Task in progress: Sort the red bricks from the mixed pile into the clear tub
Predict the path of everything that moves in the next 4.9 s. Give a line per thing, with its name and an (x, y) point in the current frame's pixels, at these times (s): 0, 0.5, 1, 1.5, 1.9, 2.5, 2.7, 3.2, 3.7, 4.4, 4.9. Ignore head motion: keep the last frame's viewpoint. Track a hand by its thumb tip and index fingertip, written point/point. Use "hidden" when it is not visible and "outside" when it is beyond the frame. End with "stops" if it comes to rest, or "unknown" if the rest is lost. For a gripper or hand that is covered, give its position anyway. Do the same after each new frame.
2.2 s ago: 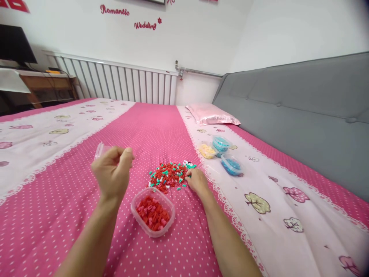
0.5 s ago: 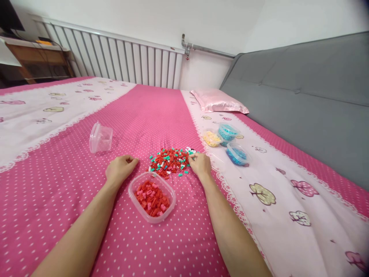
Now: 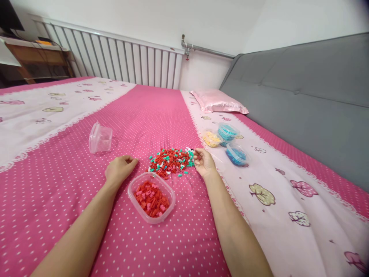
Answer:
right hand: (196, 149)/(197, 151) (199, 148)/(197, 150) (187, 159)/(187, 159) (188, 154)/(189, 153) (199, 148)/(200, 149) (192, 151)/(193, 152) (185, 155)/(186, 157) (186, 155)/(185, 158) (190, 148)/(191, 152) (200, 148)/(196, 149) (186, 152)/(186, 154)

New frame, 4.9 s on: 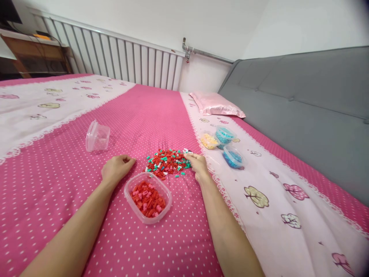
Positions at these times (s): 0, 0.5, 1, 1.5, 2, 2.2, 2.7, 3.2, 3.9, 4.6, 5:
right hand: (184, 154)/(184, 155) (180, 160)/(180, 161) (188, 148)/(190, 152) (195, 147)/(194, 151) (187, 166)/(186, 162) (185, 168)/(184, 163) (183, 165)/(185, 163) (192, 147)/(195, 148) (197, 146)/(194, 148) (187, 167)/(184, 162) (186, 167)/(186, 164)

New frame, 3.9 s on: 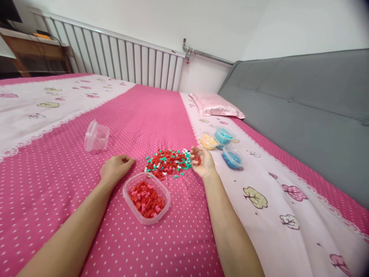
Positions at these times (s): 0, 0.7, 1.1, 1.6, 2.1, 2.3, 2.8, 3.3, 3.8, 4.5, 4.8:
first handful of small red bricks: (197, 159) hidden hidden (191, 161) (186, 160) (177, 164) hidden hidden hidden hidden hidden
left hand: (135, 159)/(130, 165) (135, 159)/(130, 165) (135, 159)/(131, 165) (135, 160)/(130, 166) (135, 159)/(130, 165) (134, 160)/(130, 165) (134, 160)/(131, 166) (127, 169)/(124, 171) (72, 227)/(86, 198) (68, 220)/(73, 196) (67, 220)/(71, 196)
right hand: (196, 147)/(194, 148) (186, 168)/(183, 163) (185, 167)/(185, 165) (185, 153)/(188, 151) (187, 150)/(187, 147) (179, 150)/(174, 148) (167, 148)/(151, 156) (182, 163)/(179, 162) (186, 175)/(178, 166) (187, 174)/(177, 164) (189, 179)/(175, 175)

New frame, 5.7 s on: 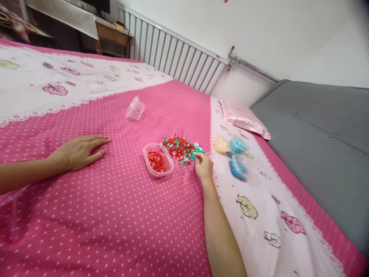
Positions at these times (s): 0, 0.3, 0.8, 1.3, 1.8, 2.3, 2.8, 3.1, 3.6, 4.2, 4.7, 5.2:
right hand: (198, 160)/(193, 155) (192, 164)/(189, 161) (193, 163)/(191, 158) (184, 162)/(188, 162) (192, 161)/(192, 161) (185, 163)/(188, 162) unknown

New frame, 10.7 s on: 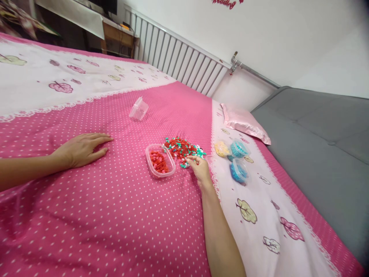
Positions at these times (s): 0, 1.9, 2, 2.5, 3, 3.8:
second handful of small red bricks: hidden hidden hidden (199, 162) (195, 162) (188, 163)

